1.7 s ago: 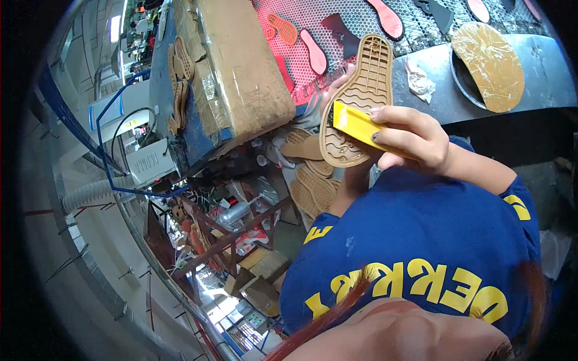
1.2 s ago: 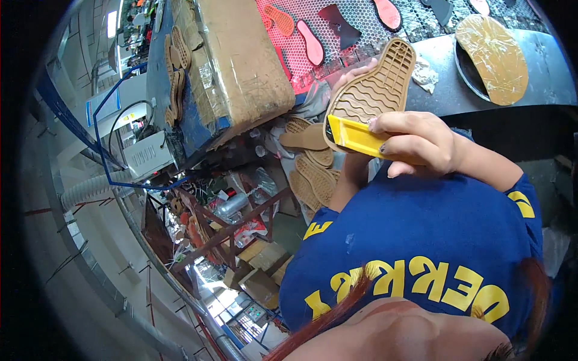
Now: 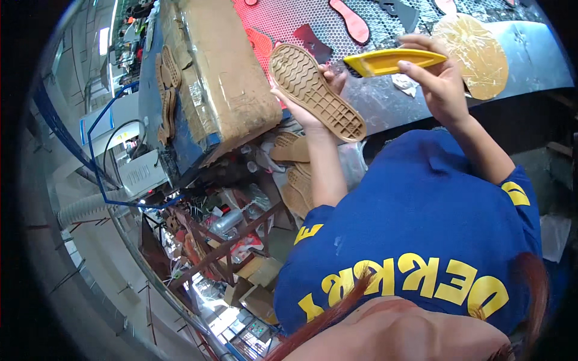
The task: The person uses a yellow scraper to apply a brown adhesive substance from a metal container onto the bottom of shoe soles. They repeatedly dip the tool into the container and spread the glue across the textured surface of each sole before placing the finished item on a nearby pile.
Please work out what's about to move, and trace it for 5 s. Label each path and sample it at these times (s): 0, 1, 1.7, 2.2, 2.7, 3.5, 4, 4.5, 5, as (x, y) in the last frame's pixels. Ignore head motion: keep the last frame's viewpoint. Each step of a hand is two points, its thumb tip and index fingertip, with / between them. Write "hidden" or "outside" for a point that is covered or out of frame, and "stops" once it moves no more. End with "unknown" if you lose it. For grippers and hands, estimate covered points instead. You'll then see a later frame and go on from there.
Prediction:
yellow glue brush: (394, 62) (345, 86) (346, 94) (340, 100) (349, 116) (465, 51) (465, 50) (452, 53) (461, 63)
tan rubber shoe sole: (315, 92) (328, 106) (330, 109) (326, 108) (329, 106) (261, 6) (262, 26) stops
tan rubber shoe sole: (293, 152) (293, 152) (293, 152) (293, 152) (293, 152) (293, 152) (293, 152) (293, 152) (303, 128)
left hand: (268, 95)/(304, 58) (290, 92)/(331, 69) (290, 94)/(324, 63) (286, 87)/(320, 59) (293, 85)/(327, 61) (277, 22)/(288, 22) (345, 140)/(332, 124) (335, 143)/(328, 126) (335, 105)/(312, 92)
right hand: (404, 67)/(400, 41) (356, 90)/(339, 86) (355, 99)/(342, 90) (352, 104)/(335, 99) (360, 112)/(345, 111) (478, 51)/(473, 41) (474, 46)/(468, 38) (457, 47)/(452, 40) (462, 60)/(459, 56)

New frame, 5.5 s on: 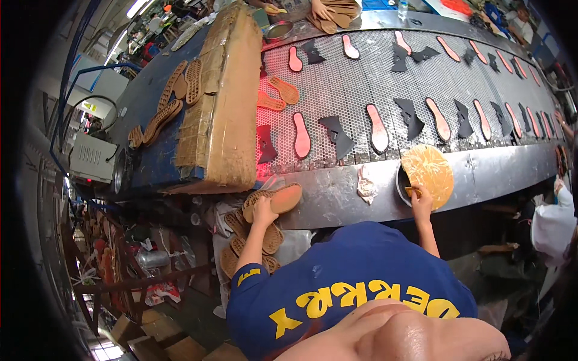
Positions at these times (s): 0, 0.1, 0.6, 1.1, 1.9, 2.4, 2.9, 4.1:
yellow glue brush: (414, 190) (414, 191) (412, 188) (412, 185) (412, 154) (381, 152) (380, 154) (369, 191)
tan rubber shoe sole: (282, 200) (282, 192) (296, 195) (312, 176) (340, 170) (342, 177) (351, 179) (345, 176)
left hand: (276, 214)/(271, 198) (281, 206)/(272, 194) (293, 198)/(303, 187) (309, 188)/(314, 172) (328, 181)/(342, 167) (329, 194)/(346, 177) (340, 202)/(353, 184) (313, 175)/(350, 169)
right hand: (414, 191)/(414, 186) (415, 191)/(415, 186) (409, 190)/(408, 185) (418, 185)/(418, 182) (433, 160)/(422, 156) (383, 172)/(382, 155) (383, 174)/(382, 157) (374, 207)/(376, 195)

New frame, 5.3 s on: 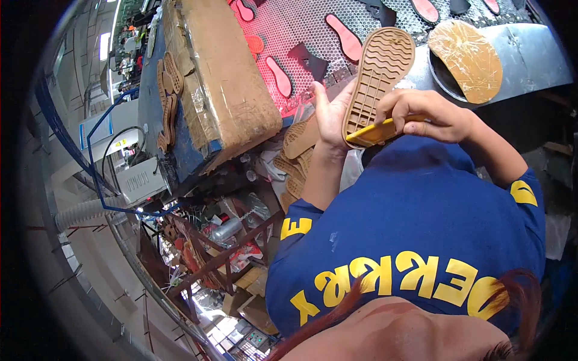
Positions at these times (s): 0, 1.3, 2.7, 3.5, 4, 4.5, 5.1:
yellow glue brush: (383, 131) (450, 74) (363, 62) (357, 58) (344, 76) (317, 121) (315, 132)
tan rubber shoe sole: (377, 86) (302, 90) (306, 119) (310, 112) (311, 104) (314, 95) (333, 89)
left hand: (309, 84)/(371, 68) (345, 108)/(277, 88) (351, 124)/(306, 95) (347, 107)/(329, 58) (346, 82)/(318, 50) (353, 79)/(308, 48) (364, 86)/(346, 52)
right hand: (405, 135)/(402, 126) (457, 74)/(452, 73) (381, 96)/(384, 68) (373, 88)/(375, 64) (363, 107)/(367, 81) (347, 158)/(343, 126) (345, 166)/(340, 141)

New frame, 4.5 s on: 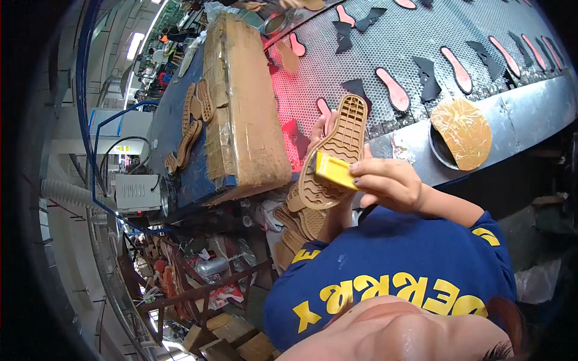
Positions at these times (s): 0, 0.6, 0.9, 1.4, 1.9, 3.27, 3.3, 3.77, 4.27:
yellow glue brush: (341, 172) (337, 181) (340, 186) (382, 142) (374, 133) (361, 164) (363, 155) (368, 130) (359, 194)
tan rubber shoe sole: (335, 153) (348, 152) (352, 154) (330, 152) (345, 163) (345, 170) (344, 170) (338, 170) (340, 160)
left hand: (367, 145)/(338, 114) (375, 151)/(365, 123) (371, 151)/(362, 122) (355, 160)/(335, 120) (314, 141)/(354, 125) (319, 145)/(357, 140) (318, 145)/(357, 139) (316, 142)/(351, 133) (321, 140)/(349, 131)
right hand: (359, 204)/(360, 178) (355, 211)/(356, 190) (365, 212)/(360, 195) (395, 152)/(405, 142) (378, 139)/(381, 127) (360, 160)/(356, 154) (360, 159)/(356, 154) (360, 148)/(357, 141) (357, 191)/(353, 184)

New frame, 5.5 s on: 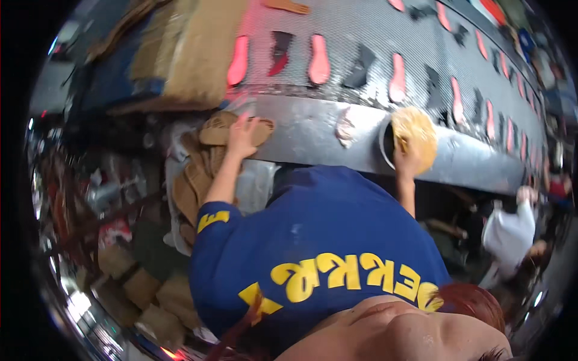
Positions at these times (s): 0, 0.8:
tan rubber shoe sole: (237, 134) (293, 113)
left hand: (255, 145)/(258, 119) (295, 130)/(284, 111)

